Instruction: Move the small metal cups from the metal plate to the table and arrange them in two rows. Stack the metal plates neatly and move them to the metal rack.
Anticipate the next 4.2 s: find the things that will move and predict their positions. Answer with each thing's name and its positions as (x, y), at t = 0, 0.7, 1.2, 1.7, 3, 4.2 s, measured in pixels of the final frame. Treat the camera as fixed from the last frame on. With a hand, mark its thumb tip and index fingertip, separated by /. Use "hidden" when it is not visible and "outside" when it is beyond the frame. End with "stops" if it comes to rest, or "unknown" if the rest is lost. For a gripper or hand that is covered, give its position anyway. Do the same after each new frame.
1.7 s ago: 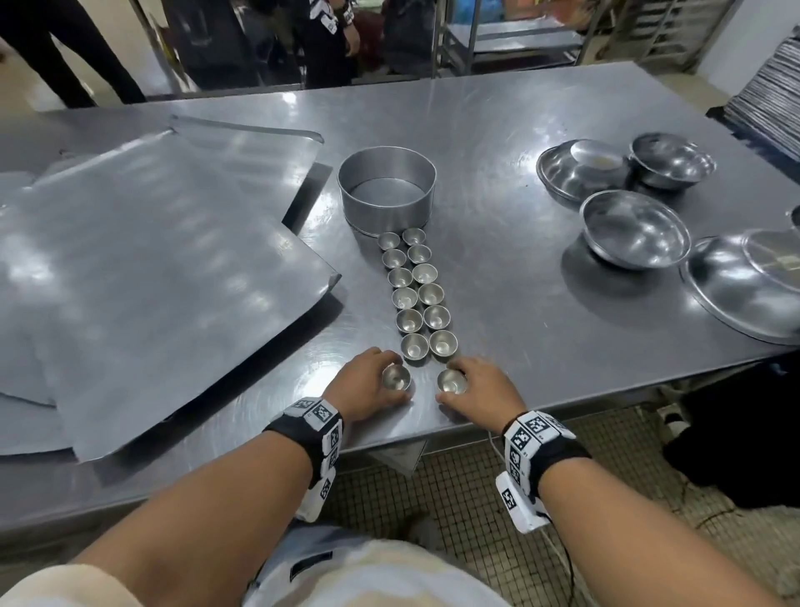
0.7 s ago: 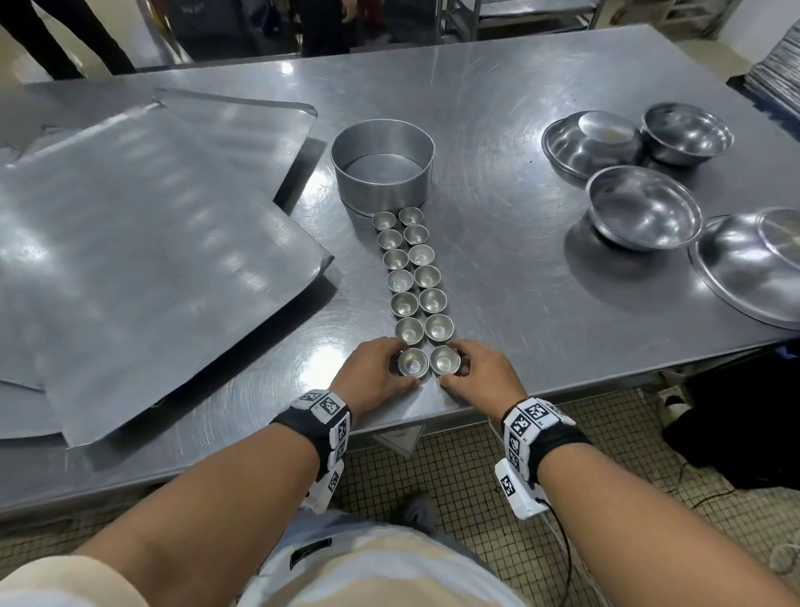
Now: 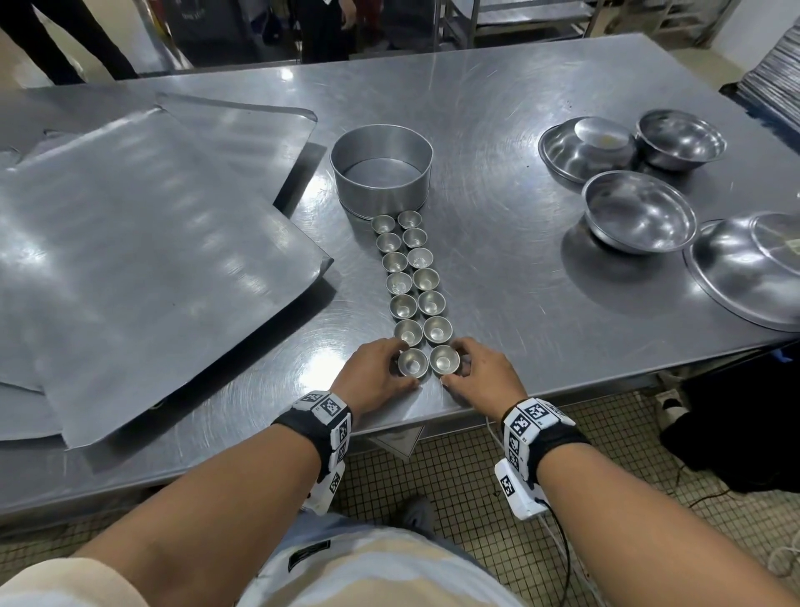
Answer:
large rectangular metal plate: (146, 263) (146, 263) (146, 263) (146, 263) (145, 258) (119, 208)
left hand: (423, 381)/(414, 359) (375, 339)/(364, 327) (167, 309)/(156, 306) (77, 335)/(30, 327) (59, 319)/(14, 323) (14, 233)/outside
right hand: (443, 379)/(449, 348) (410, 306)/(416, 306) (262, 262)/(274, 254) (233, 244)/(248, 224) (253, 245)/(263, 225) (208, 230)/(258, 217)

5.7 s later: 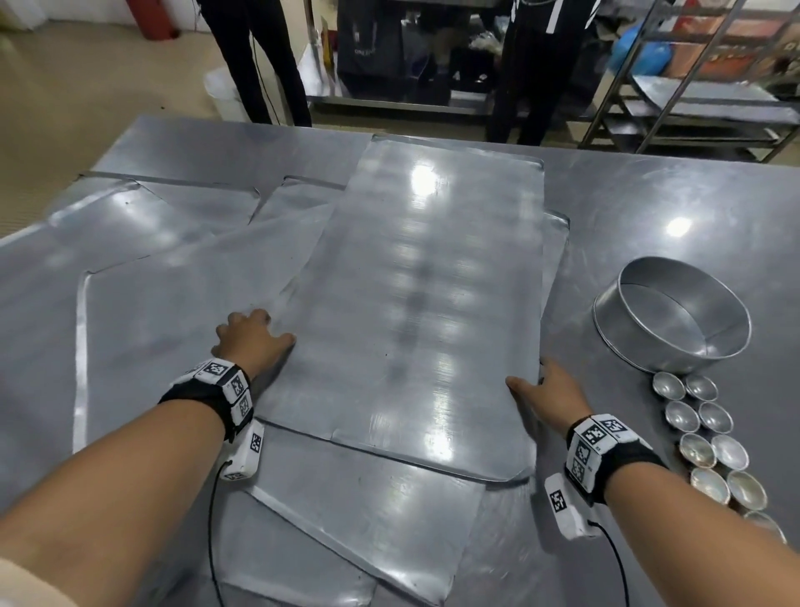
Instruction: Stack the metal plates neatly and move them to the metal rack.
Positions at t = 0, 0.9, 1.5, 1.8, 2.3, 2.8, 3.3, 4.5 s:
large rectangular metal plate: (422, 294) (435, 307) (440, 304) (437, 302) (456, 300) (462, 311) (462, 325) (536, 382)
large rectangular metal plate: (419, 369) (419, 369) (419, 369) (419, 369) (419, 369) (419, 369) (419, 369) (506, 403)
left hand: (293, 339)/(266, 326) (330, 366)/(304, 350) (343, 304)/(326, 305) (345, 293)/(330, 282) (363, 286)/(346, 268) (368, 292)/(357, 270) (338, 333)/(325, 320) outside/(446, 537)
right hand: (508, 377)/(525, 364) (552, 404)/(570, 396) (544, 334)/(565, 336) (534, 306)/(553, 304) (554, 319)/(572, 307) (563, 341)/(579, 333) (566, 381)/(579, 363) outside/(568, 545)

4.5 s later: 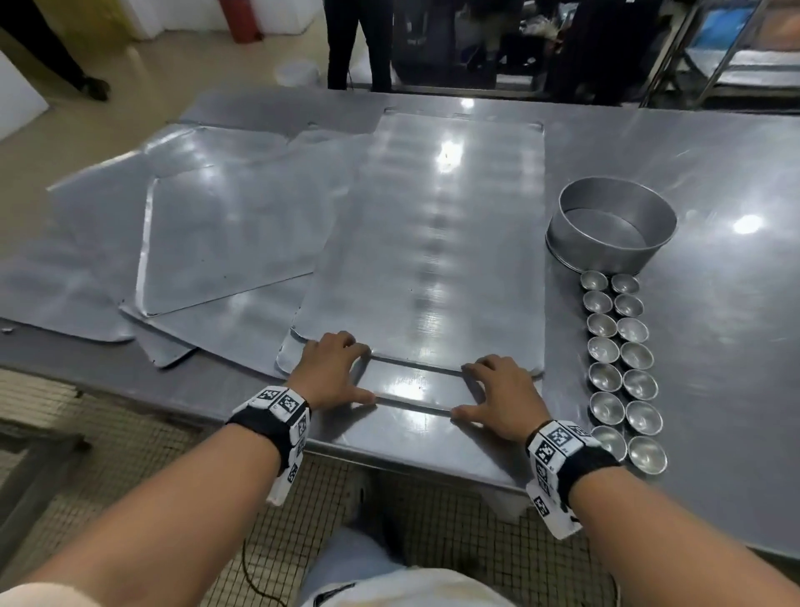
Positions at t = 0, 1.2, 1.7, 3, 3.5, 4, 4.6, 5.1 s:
large rectangular metal plate: (440, 232) (418, 255) (413, 252) (440, 358) (447, 390) (445, 367) (432, 357) (431, 358)
left hand: (378, 395)/(370, 351) (311, 326)/(286, 320) (310, 316)/(282, 317) (298, 442)/(286, 440) (303, 494)/(298, 502) (307, 459)/(300, 474) (289, 445)/(283, 460) (295, 435)/(290, 436)
right hand: (449, 408)/(461, 367) (519, 379)/(539, 368) (501, 365)/(524, 362) (576, 479)/(579, 479) (590, 532)/(581, 547) (582, 505)/(573, 530) (559, 496)/(553, 523) (559, 492)/(569, 545)

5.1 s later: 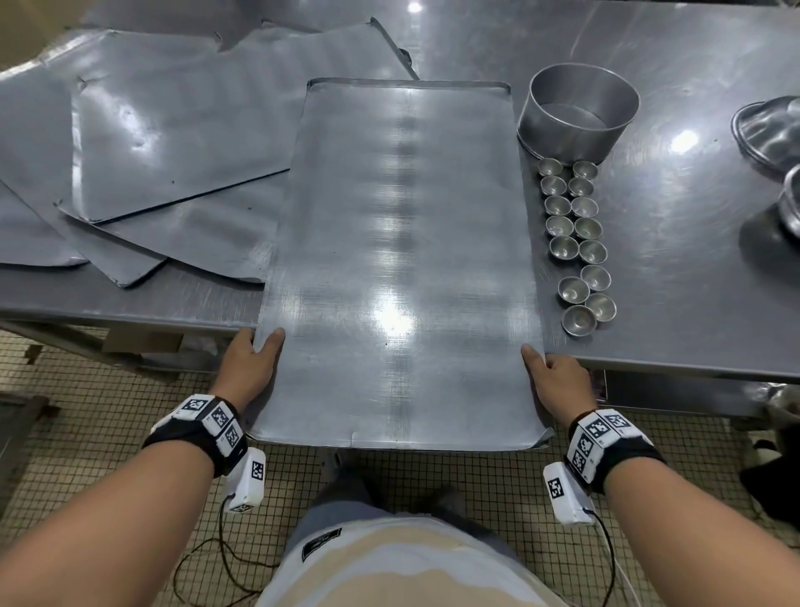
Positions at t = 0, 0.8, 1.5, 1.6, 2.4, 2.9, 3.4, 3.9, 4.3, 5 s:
large rectangular metal plate: (405, 247) (404, 242) (404, 242) (404, 242) (404, 242) (404, 242) (404, 242) (411, 250) (404, 250) (395, 269)
left hand: (281, 327)/(276, 333) (452, 294)/(443, 285) (575, 301)/(572, 290) (576, 295)/(567, 289) (587, 310)/(581, 296) (568, 299)/(565, 296) (516, 288)/(506, 283) (309, 311)/(287, 295) (285, 306)/(260, 306) (272, 316)/(253, 327)
right hand: (527, 344)/(537, 385) (611, 332)/(614, 354) (604, 288)/(600, 283) (606, 286)/(603, 285) (600, 321)/(616, 291) (601, 326)/(615, 299) (592, 316)/(597, 310) (522, 349)/(534, 340) (511, 348)/(542, 347) (516, 338)/(531, 346)

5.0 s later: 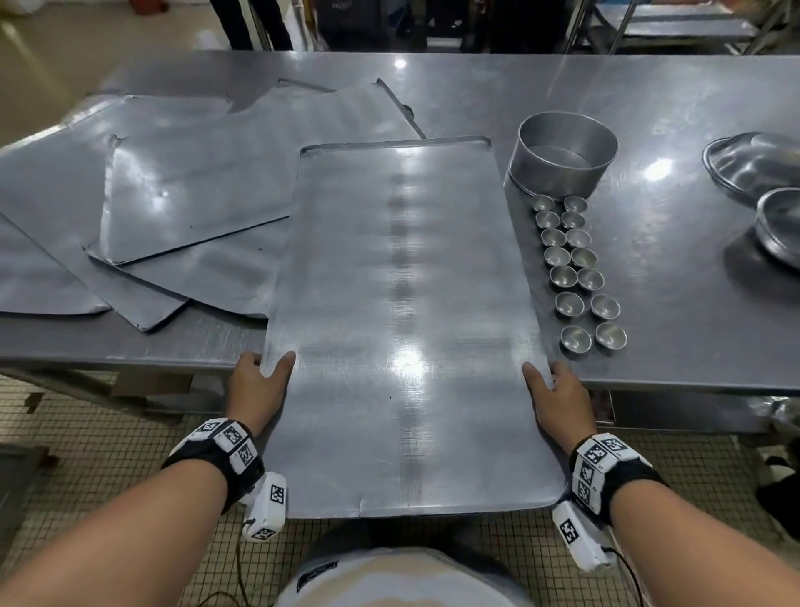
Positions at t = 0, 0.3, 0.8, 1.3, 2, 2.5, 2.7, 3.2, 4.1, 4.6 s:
large rectangular metal plate: (405, 303) (402, 306) (393, 311) (355, 259) (103, 186) outside outside outside outside outside
left hand: (291, 353)/(272, 364) (291, 365)/(274, 372) (281, 381)/(263, 398) (242, 350)/(215, 358) outside outside outside outside outside outside
right hand: (526, 365)/(540, 371) (529, 360)/(542, 366) (523, 353)/(536, 358) (498, 304)/(506, 309) (252, 200)/(283, 210) (11, 179)/(58, 176) outside outside outside outside

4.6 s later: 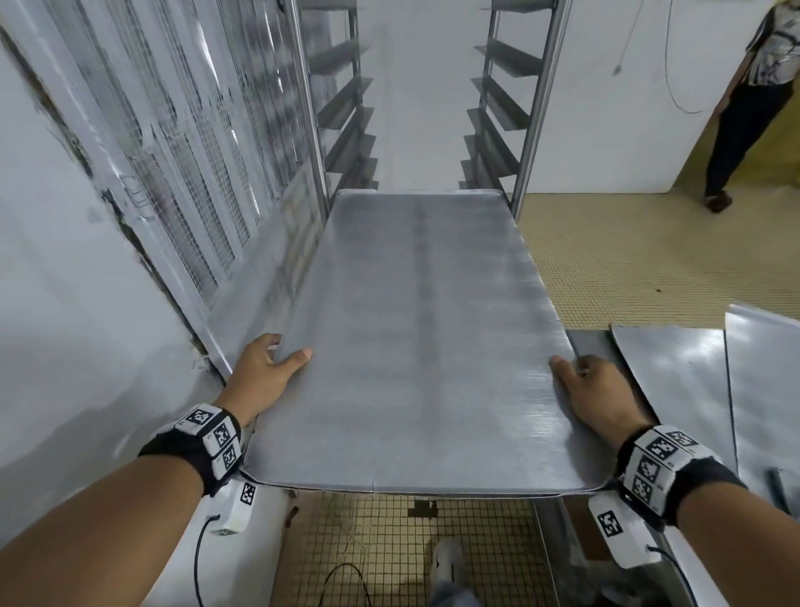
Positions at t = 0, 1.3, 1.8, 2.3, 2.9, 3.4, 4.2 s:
large rectangular metal plate: (422, 315) (423, 220) (418, 215) (415, 211) (411, 188) (415, 174) (418, 152)
left hand: (311, 349)/(295, 336) (350, 244)/(327, 247) (347, 242)/(329, 244) (344, 245)/(333, 249) (379, 265)/(381, 256) (384, 245)/(385, 238) (390, 212)/(387, 210)
right hand: (555, 357)/(572, 381) (508, 248)/(520, 264) (511, 240)/(527, 247) (440, 312)/(434, 275) (431, 271)/(440, 251) (443, 243)/(443, 238) (442, 210)/(442, 207)

